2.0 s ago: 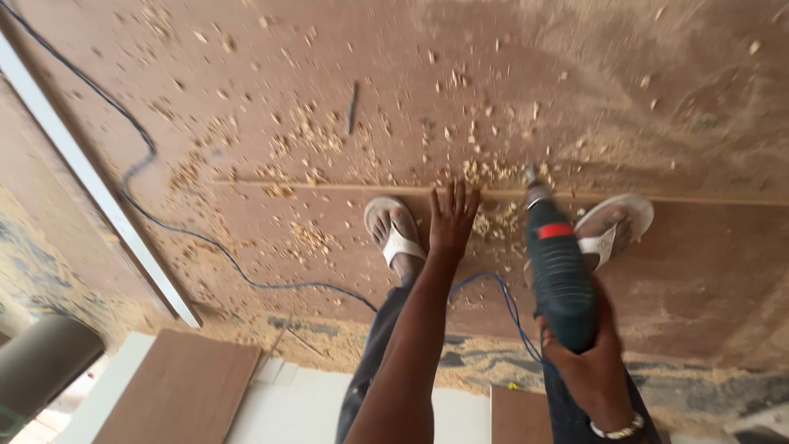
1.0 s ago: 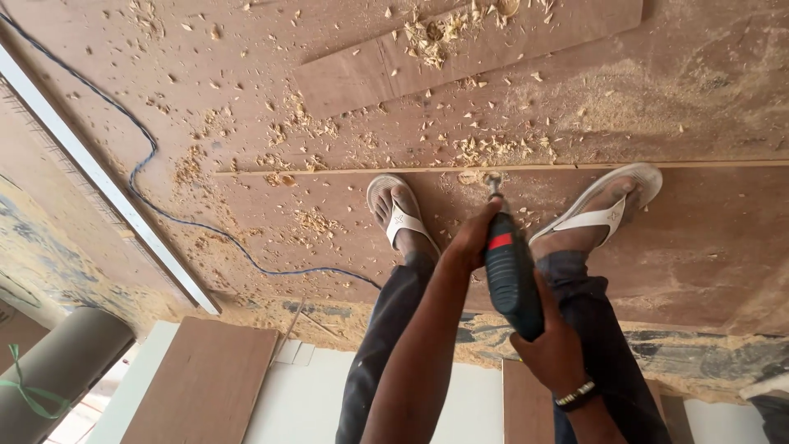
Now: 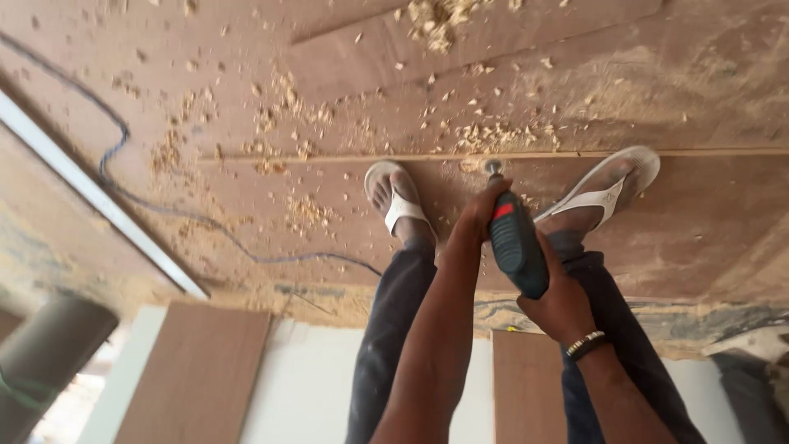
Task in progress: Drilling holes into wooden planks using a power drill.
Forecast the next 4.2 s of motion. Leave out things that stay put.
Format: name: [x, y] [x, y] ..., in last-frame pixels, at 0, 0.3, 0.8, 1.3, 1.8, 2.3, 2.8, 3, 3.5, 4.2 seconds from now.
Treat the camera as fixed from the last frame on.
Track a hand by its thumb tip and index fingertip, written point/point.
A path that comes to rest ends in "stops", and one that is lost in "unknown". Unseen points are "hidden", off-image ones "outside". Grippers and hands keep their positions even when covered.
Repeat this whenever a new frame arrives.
dark teal corded power drill: [517, 243] [510, 245] [513, 246] [516, 249] [539, 258] [652, 220] [713, 223] [744, 223] [774, 298] outside
short plank with a round hole, white on one side and brown on the other: [475, 35] [475, 35] [475, 35] [475, 35] [475, 35] [473, 28] [475, 87] [471, 96] [482, 113] [631, 183]
left hand: [506, 183]/[515, 201] [503, 185]/[513, 200] [503, 184]/[510, 197] [506, 188]/[515, 201] [506, 178]/[523, 200] [404, 72]/[386, 14] [407, 123]/[409, 91] [436, 125]/[430, 73] [453, 131]/[442, 107] [625, 195]/[617, 197]
right hand: [522, 302]/[541, 232] [524, 304]/[535, 231] [528, 305]/[534, 229] [529, 308]/[538, 233] [540, 323]/[565, 257] [623, 287]/[651, 231] [665, 297]/[684, 251] [695, 304]/[708, 255] [704, 360]/[724, 322] [780, 414]/[763, 378]

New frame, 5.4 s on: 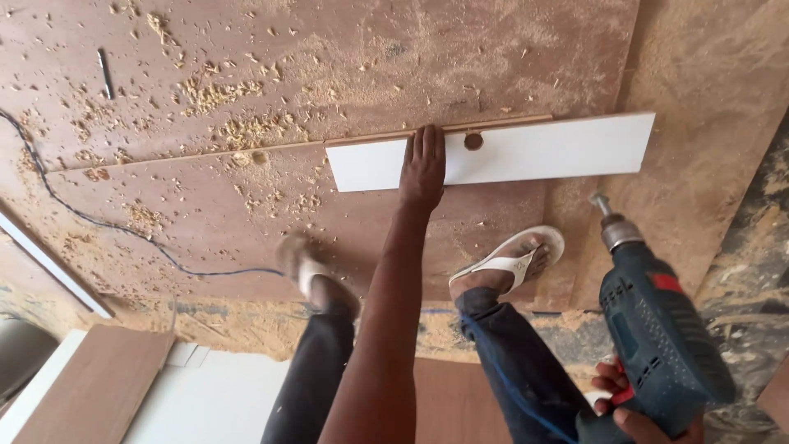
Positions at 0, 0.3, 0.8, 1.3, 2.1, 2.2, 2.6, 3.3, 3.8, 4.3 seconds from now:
dark teal corded power drill: [660, 335] [652, 337] [637, 342] [650, 346] [670, 354] [693, 360] [656, 317] [525, 241] [492, 241] [483, 234]
short plank with a round hole, white on one side and brown on the other: [489, 153] [492, 149] [493, 148] [491, 152] [499, 141] [497, 141] [490, 141] [475, 139] [474, 145] [489, 153]
left hand: [432, 174]/[436, 125] [430, 166]/[436, 123] [430, 163]/[438, 123] [469, 169]/[487, 113] [503, 161]/[520, 109] [507, 156]/[523, 105] [454, 145]/[461, 104] [417, 158]/[427, 120] [424, 162]/[426, 125] [476, 167]/[492, 188]
right hand: [618, 407]/[626, 357] [616, 408]/[630, 357] [600, 409]/[613, 360] [602, 408]/[614, 363] [656, 381]/[620, 370] [661, 373]/[624, 363] [666, 329]/[609, 330] [510, 317]/[544, 263] [486, 313]/[525, 236] [481, 299]/[513, 222]

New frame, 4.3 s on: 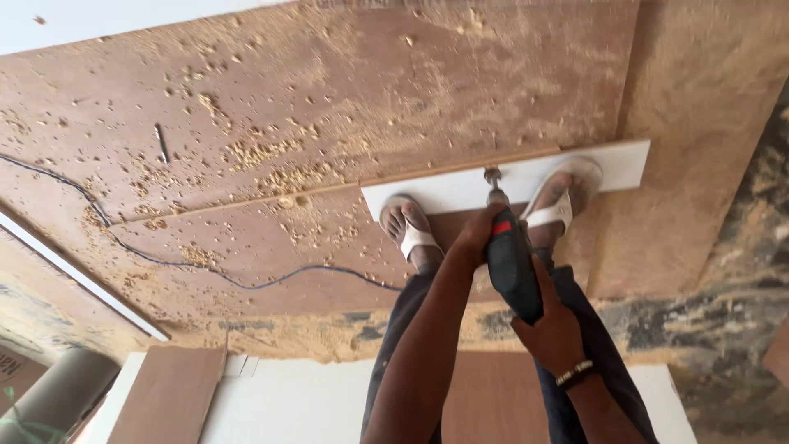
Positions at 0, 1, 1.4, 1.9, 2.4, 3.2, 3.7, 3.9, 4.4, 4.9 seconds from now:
dark teal corded power drill: [512, 261] [518, 251] [515, 246] [520, 242] [524, 253] [524, 264] [513, 258] [514, 255] [516, 248] [503, 245]
left hand: [499, 203]/[514, 216] [526, 225]/[525, 235] [520, 222]/[527, 231] [520, 216]/[530, 227] [522, 223]/[533, 233] [494, 199]/[490, 202] [497, 189]/[509, 203] [501, 185]/[511, 202] [501, 185]/[511, 197] [504, 194]/[513, 199]
right hand: [517, 319]/[538, 255] [526, 301]/[545, 236] [531, 297]/[540, 228] [527, 292]/[541, 224] [540, 314]/[552, 238] [534, 323]/[556, 259] [523, 318]/[539, 254] [526, 312]/[541, 249] [526, 302]/[542, 235] [520, 298]/[531, 229]

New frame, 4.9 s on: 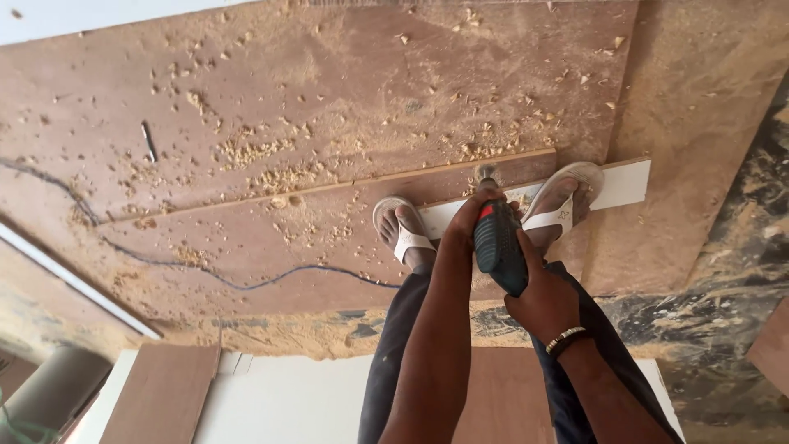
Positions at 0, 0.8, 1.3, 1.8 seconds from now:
dark teal corded power drill: [498, 243] [511, 246] [528, 239] [521, 237]
left hand: [499, 191]/[508, 196] [507, 192]/[514, 200] [519, 189]/[522, 196] [512, 186]/[517, 193]
right hand: [514, 298]/[526, 227] [517, 293]/[536, 230] [532, 293]/[553, 230] [523, 290]/[544, 226]

